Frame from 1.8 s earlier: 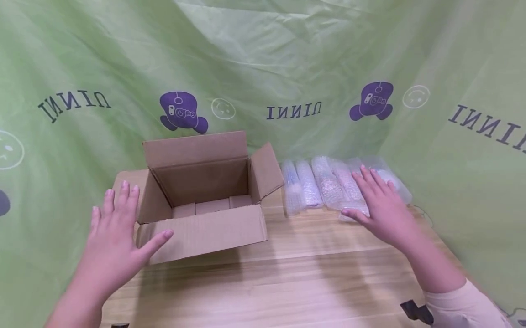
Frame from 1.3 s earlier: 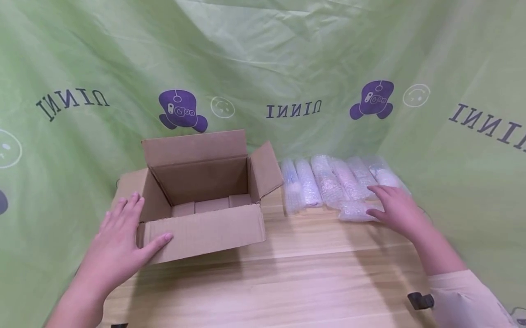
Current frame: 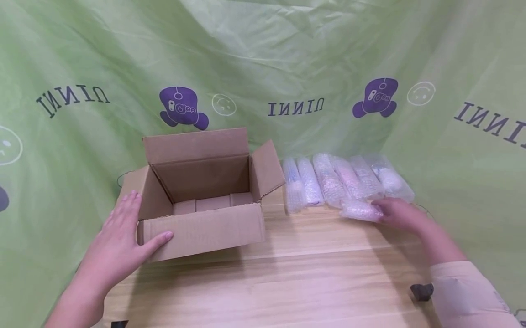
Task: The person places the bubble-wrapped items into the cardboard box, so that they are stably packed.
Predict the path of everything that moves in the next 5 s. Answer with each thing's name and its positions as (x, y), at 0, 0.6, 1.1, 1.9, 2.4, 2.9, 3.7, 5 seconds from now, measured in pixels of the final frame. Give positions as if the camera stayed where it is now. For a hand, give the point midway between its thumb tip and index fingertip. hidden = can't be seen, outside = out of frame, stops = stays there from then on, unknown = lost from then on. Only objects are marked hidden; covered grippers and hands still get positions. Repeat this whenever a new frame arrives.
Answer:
short pink bubble-wrapped item: (374, 212) (364, 181) (331, 147) (262, 111) (210, 107) (189, 136) (200, 163) (211, 199)
right hand: (376, 211) (364, 179) (337, 149) (272, 112) (223, 107) (198, 134) (203, 163) (270, 121)

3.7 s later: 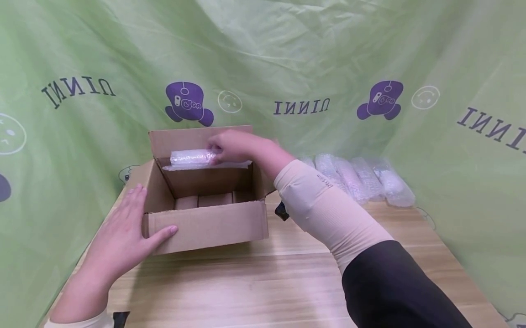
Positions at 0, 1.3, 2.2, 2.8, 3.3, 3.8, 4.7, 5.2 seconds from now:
short pink bubble-wrapped item: (205, 159) (216, 195) stops
long blue bubble-wrapped item: (297, 185) (297, 185) (297, 185) (297, 185) (297, 184) (299, 184) (312, 168) (307, 140)
right hand: (209, 160) (278, 119) (299, 168) (303, 185) (303, 190) (309, 188) (326, 167) (329, 142)

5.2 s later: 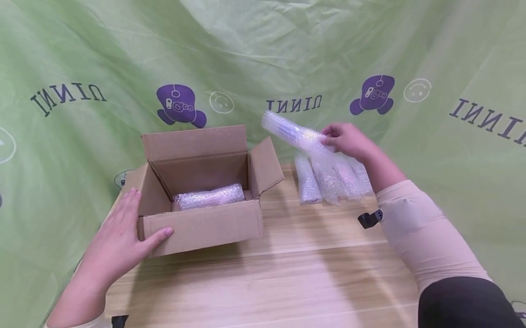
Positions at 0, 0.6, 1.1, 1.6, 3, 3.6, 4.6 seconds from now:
long blue bubble-wrapped item: (300, 138) (266, 116) (225, 123) (205, 153) hidden (221, 203) (221, 203)
right hand: (322, 139) (293, 113) (254, 117) (231, 143) (228, 171) (288, 116) (302, 169)

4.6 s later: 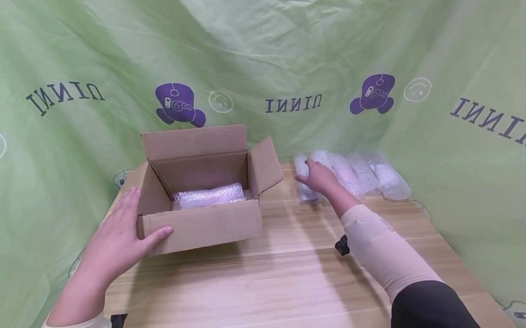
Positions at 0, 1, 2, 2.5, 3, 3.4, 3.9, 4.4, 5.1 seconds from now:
white bubble-wrapped cylinder: (306, 179) (304, 179) (305, 155) (296, 132) (268, 119) (238, 126) (210, 152) (203, 183) (206, 195)
right hand: (302, 169) (302, 177) (309, 151) (303, 132) (278, 123) (251, 128) (223, 151) (215, 180) (217, 190)

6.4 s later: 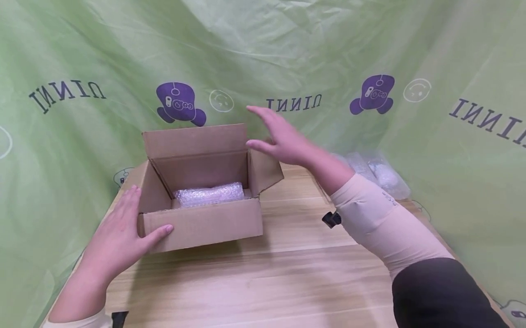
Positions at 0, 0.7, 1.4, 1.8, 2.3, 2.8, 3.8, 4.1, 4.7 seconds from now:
wide patterned bubble-wrapped item: (326, 175) (326, 175) (326, 175) (329, 173) (328, 174) (324, 166) (281, 119) (258, 108) (214, 128)
right hand: (246, 124) (311, 139) (321, 172) (325, 176) (325, 176) (322, 165) (288, 124) (265, 114) (221, 131)

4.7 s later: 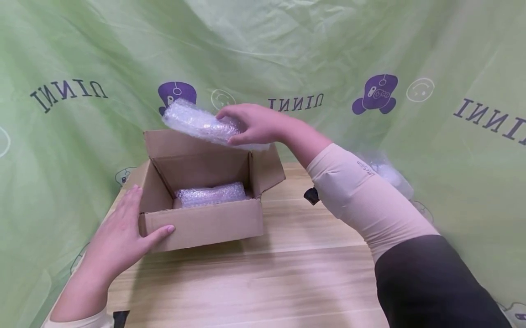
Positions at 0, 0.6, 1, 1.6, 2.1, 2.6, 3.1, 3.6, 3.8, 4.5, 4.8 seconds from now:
wide patterned bubble-wrapped item: (214, 128) (203, 152) (202, 159) (209, 190) stops
right hand: (221, 131) (209, 155) (208, 162) (216, 154) (243, 128) (292, 124) (323, 141) (346, 162) (349, 169) (350, 179) (349, 182)

